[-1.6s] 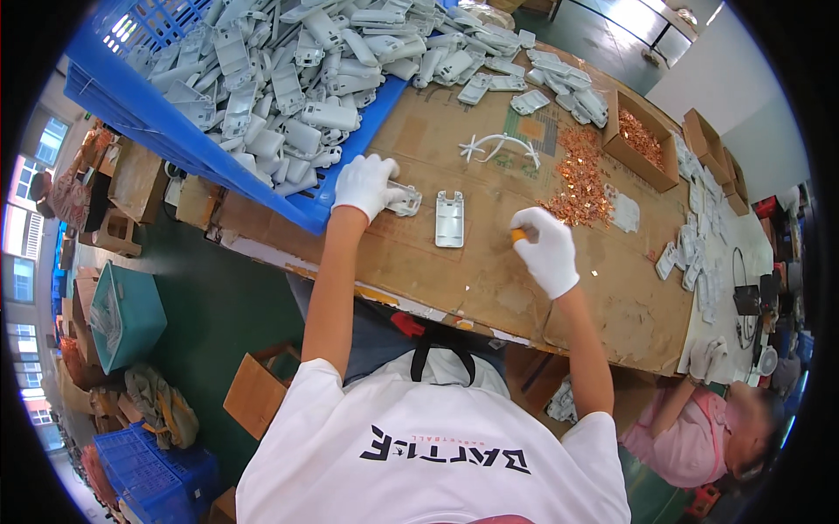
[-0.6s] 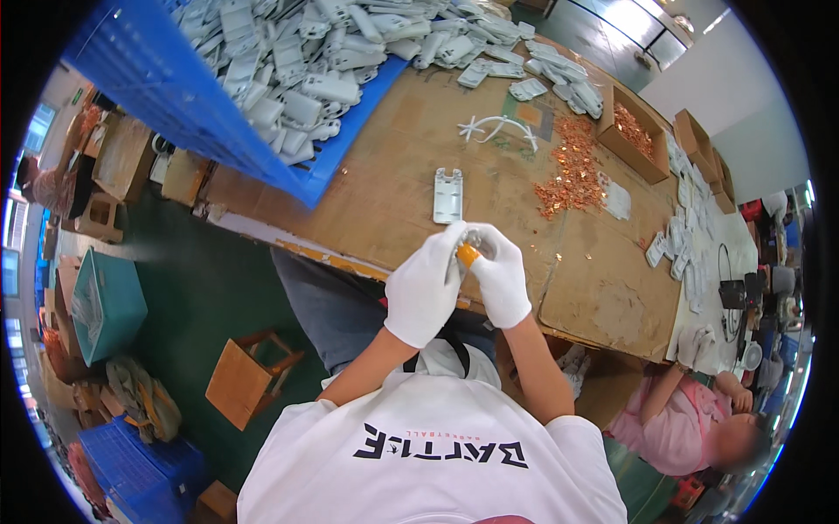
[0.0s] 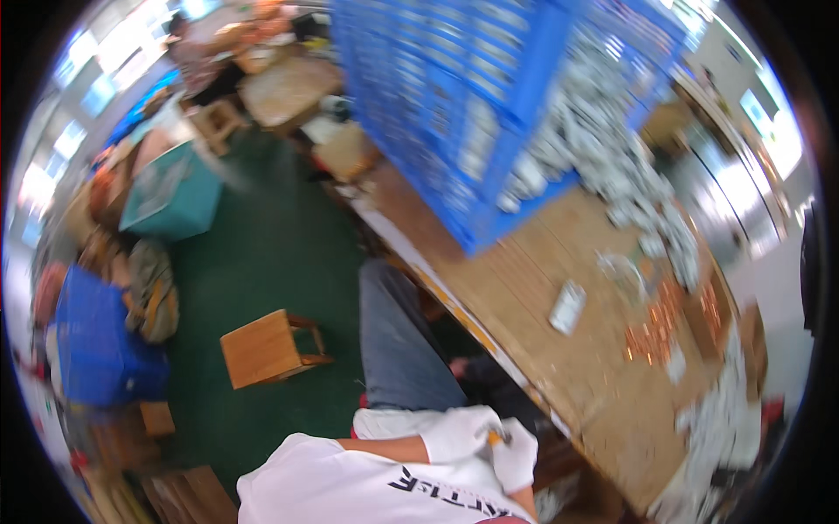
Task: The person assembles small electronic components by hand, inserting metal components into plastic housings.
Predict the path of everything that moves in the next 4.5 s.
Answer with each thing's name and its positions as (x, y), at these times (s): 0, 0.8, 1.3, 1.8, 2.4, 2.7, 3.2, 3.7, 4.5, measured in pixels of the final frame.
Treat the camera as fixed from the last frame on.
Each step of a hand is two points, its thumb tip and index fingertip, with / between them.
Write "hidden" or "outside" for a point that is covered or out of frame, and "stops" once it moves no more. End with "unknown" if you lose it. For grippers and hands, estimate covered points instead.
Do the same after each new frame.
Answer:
white plastic housing: (496, 436) (494, 414) (522, 361) (536, 346) (555, 347) (543, 353) (534, 352) (533, 346) (688, 410)
left hand: (485, 430)/(496, 427) (496, 398)/(498, 393) (512, 374)/(520, 347) (539, 358)/(545, 334) (555, 356)/(561, 336) (546, 362)/(553, 343) (535, 360)/(541, 340) (533, 356)/(535, 339) (606, 216)/(609, 201)
right hand: (493, 435)/(495, 431) (498, 414)/(510, 387) (517, 385)/(521, 361) (531, 369)/(539, 345) (543, 371)/(555, 345) (526, 376)/(536, 353) (521, 375)/(532, 352) (516, 370)/(523, 347) (690, 408)/(700, 408)

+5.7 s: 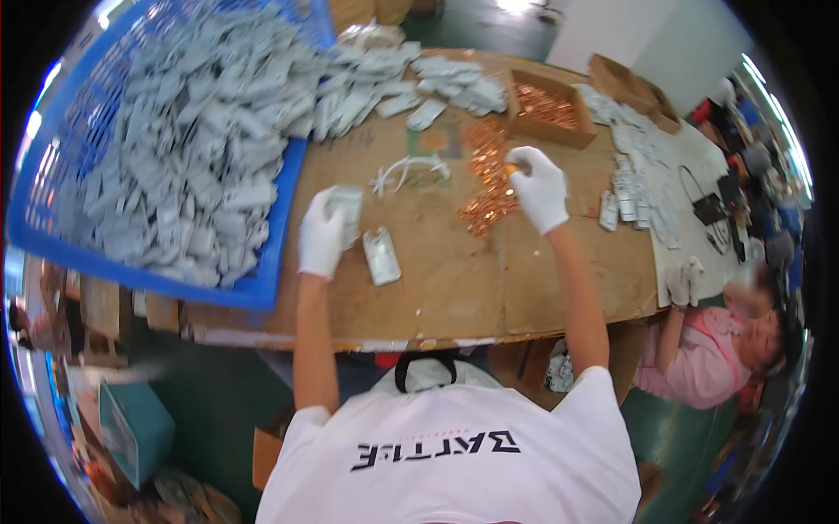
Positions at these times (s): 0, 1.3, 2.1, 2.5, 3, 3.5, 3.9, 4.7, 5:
white plastic housing: (345, 216) (428, 348) (440, 365) (438, 368) (464, 292) (544, 183) (544, 180) hidden hidden
white plastic housing: hidden hidden hidden hidden hidden hidden (348, 137) (336, 237) (337, 245)
left hand: (341, 211)/(342, 194) (430, 346)/(424, 331) (436, 364)/(441, 353) (433, 361)/(437, 357) (464, 302)/(460, 266) (359, 134)/(359, 117) (346, 149)/(343, 134) (322, 241)/(316, 227) (323, 239)/(330, 223)
right hand: (512, 171)/(510, 160) (430, 340)/(426, 330) (446, 370)/(442, 347) (446, 376)/(440, 357) (481, 301)/(496, 260) (562, 201)/(560, 183) (547, 197)/(543, 190) (554, 233)/(551, 223) (526, 265)/(522, 251)

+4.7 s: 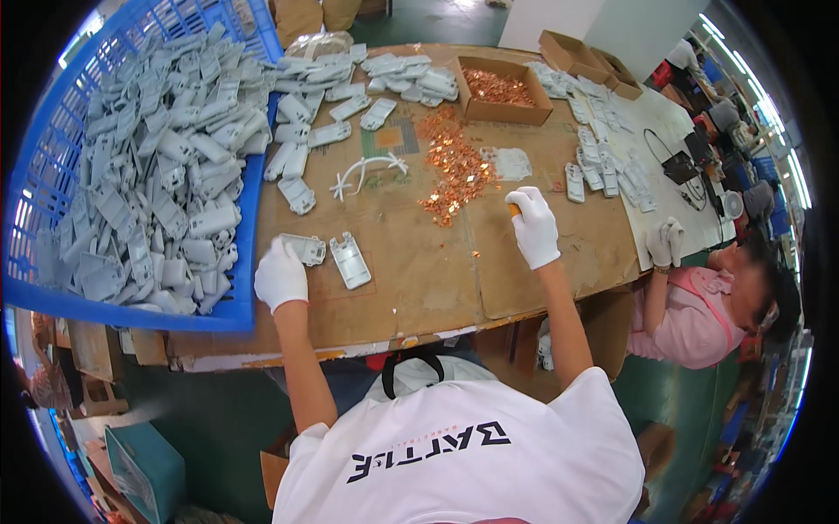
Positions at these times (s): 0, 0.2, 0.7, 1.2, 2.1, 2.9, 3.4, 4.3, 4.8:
white plastic housing: (302, 249) (302, 257) (370, 280) (397, 308) (424, 309) (418, 332) (413, 334) (578, 141) (569, 166)
white plastic housing: (296, 195) (296, 195) (296, 195) (296, 195) (296, 195) (296, 195) (296, 195) (291, 199) (316, 234)
left hand: (288, 256)/(281, 242) (289, 253)/(293, 236) (374, 285)/(356, 249) (403, 311)/(389, 285) (410, 326)/(411, 302) (427, 342)/(422, 333) (413, 329)/(407, 327) (295, 219)/(296, 202) (307, 239)/(306, 218)
right hand: (517, 210)/(513, 200) (494, 247)/(487, 233) (390, 286)/(385, 274) (407, 300)/(402, 274) (416, 319)/(401, 302) (431, 341)/(434, 339) (427, 343)/(430, 327) (560, 161)/(566, 143) (478, 206)/(470, 201)

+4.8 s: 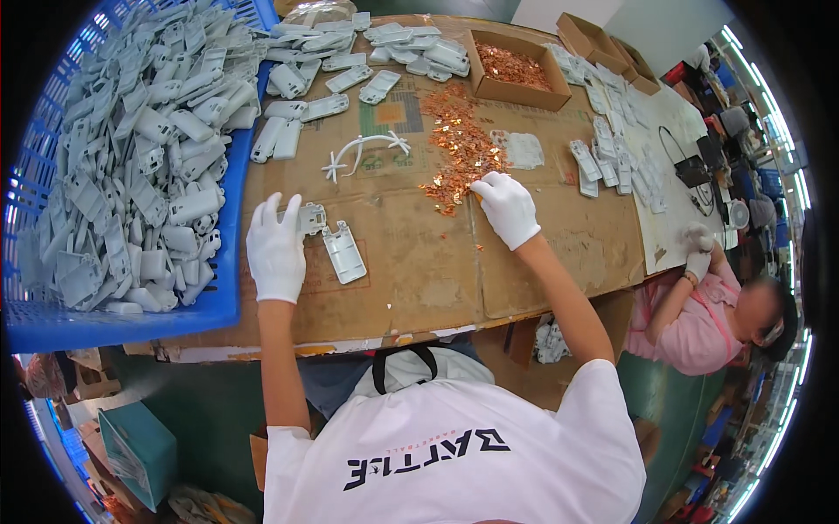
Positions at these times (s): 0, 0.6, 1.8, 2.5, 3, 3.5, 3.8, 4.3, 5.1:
white plastic housing: (305, 220) (297, 232) (304, 263) (354, 282) (337, 260) (338, 263) (340, 262) (342, 265) (343, 282)
left hand: (296, 226)/(294, 204) (300, 249)/(288, 232) (297, 261)/(289, 249) (346, 280)/(339, 260) (336, 263)/(326, 250) (338, 255)/(334, 251) (342, 254)/(342, 252) (346, 275)/(331, 247) (337, 287)/(323, 265)
right hand: (484, 195)/(476, 189) (485, 192)/(477, 187) (478, 197)/(473, 191) (505, 196)/(496, 189) (430, 180)/(421, 178) (394, 187)/(386, 185) (399, 191)/(391, 188) (429, 201)/(420, 195) (492, 197)/(489, 192)

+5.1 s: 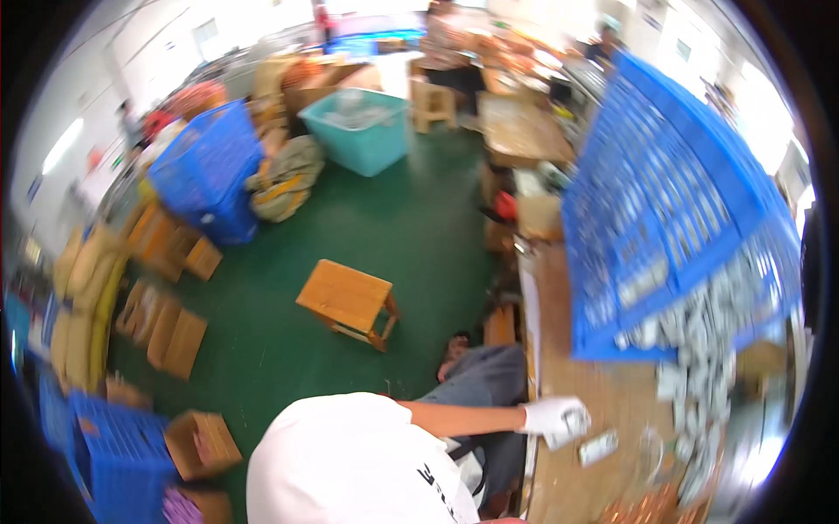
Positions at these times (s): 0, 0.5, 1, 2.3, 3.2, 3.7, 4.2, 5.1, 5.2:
white plastic housing: (566, 427) (555, 410) (611, 380) (602, 439) (577, 453) (578, 487) (585, 509) (587, 522) outside
left hand: (567, 425)/(582, 411) (549, 411)/(576, 391) (610, 375)/(633, 365) (600, 434)/(624, 414) (581, 447)/(593, 442) (590, 480)/(599, 480) (596, 500)/(603, 505) (594, 511)/(599, 513) (594, 517)/(601, 517)
right hand: (599, 523)/(603, 521) outside/(599, 519) (611, 506)/(621, 500) (609, 459)/(624, 450) (585, 453)/(594, 448) (576, 490)/(593, 485) (579, 514)/(598, 511) (572, 521)/(599, 520) outside

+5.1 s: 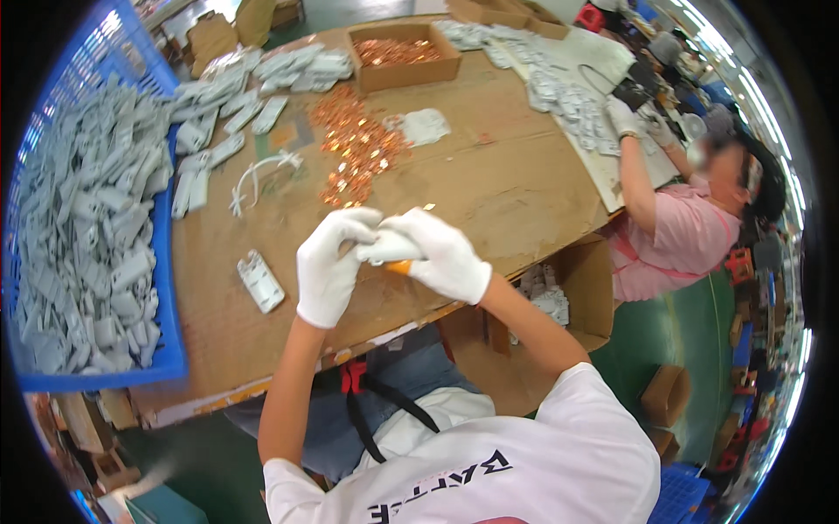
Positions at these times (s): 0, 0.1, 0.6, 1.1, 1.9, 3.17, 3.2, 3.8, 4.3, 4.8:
white plastic housing: (389, 246) (397, 242) (509, 112) hidden hidden hidden hidden hidden hidden hidden
white plastic housing: (182, 193) (182, 193) (182, 193) (177, 200) (210, 253) (319, 313) (317, 312) (325, 273) (442, 134) (504, 95)
left hand: (370, 245)/(370, 240) (379, 241)/(375, 235) (306, 255)/(292, 224) (200, 197)/(190, 173) (211, 247)/(190, 214) (308, 308)/(304, 296) (307, 309)/(303, 297) (321, 263)/(318, 260) (286, 255)/(269, 222) (241, 300)/(217, 274)
right hand: (394, 267)/(387, 226) (400, 265)/(393, 216) (521, 115)/(522, 114) (454, 156)/(440, 143) (394, 194)/(391, 189) (322, 298)/(315, 289) (321, 298)/(314, 289) (338, 297)/(329, 251) (442, 155)/(455, 128) (484, 107)/(488, 90)

